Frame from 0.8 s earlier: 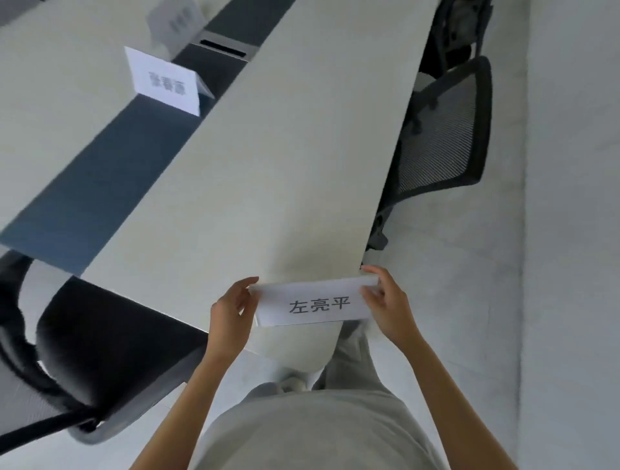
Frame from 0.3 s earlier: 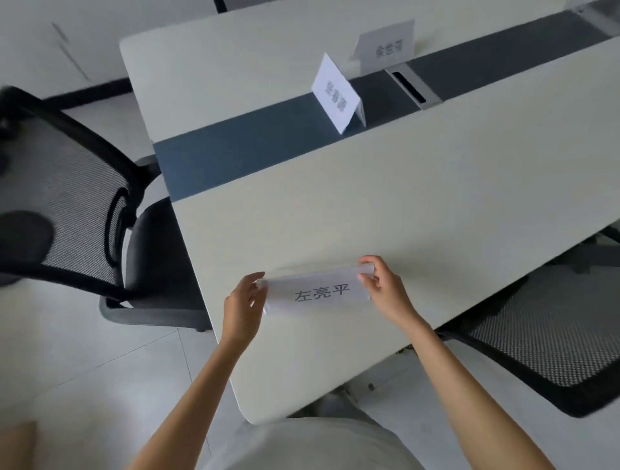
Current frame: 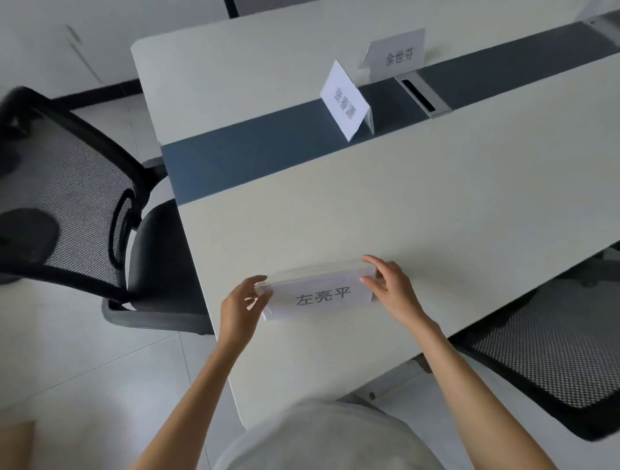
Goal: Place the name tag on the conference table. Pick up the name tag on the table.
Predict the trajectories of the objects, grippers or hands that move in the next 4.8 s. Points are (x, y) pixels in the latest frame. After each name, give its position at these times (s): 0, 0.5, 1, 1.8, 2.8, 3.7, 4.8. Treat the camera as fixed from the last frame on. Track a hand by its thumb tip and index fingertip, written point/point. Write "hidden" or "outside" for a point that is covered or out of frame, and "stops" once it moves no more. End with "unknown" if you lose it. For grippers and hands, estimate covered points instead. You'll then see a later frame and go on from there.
white name tag reading 左亮平: (319, 294) (355, 257) (414, 199) (419, 173) (444, 128) (448, 119) (448, 119)
white name tag reading 左铉封: hidden (305, 286) (305, 286) (305, 286) hidden (314, 288) outside
left hand: (270, 291)/(268, 281) (302, 238)/(302, 227) (386, 181)/(383, 179) (400, 191)/(397, 174) (438, 150)/(422, 127) (302, 287)/(313, 270) (321, 438)/(343, 456)
right hand: (362, 279)/(362, 261) (407, 242)/(403, 229) (455, 181)/(452, 171) (466, 182)/(463, 165) (481, 139)/(476, 121) (355, 305)/(348, 254) outside

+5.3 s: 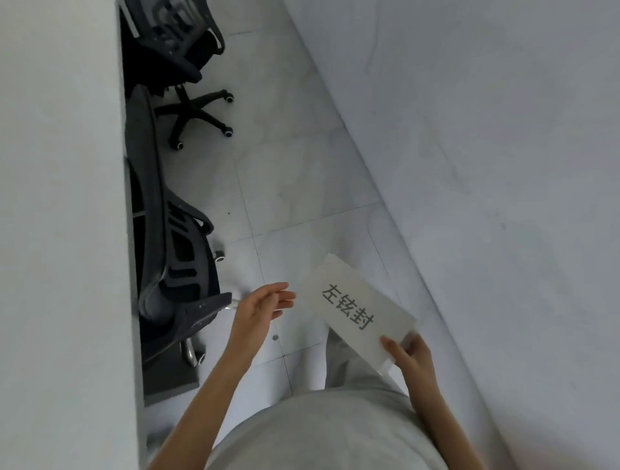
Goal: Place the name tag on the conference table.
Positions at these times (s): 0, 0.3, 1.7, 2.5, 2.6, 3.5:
white name tag reading 左铉封: (353, 310) (345, 154) outside outside outside outside
left hand: (276, 294)/(291, 285) (286, 217)/(298, 207) (131, 17)/(128, 7) outside outside outside
right hand: (381, 340)/(384, 328) (366, 183)/(372, 173) outside outside outside outside

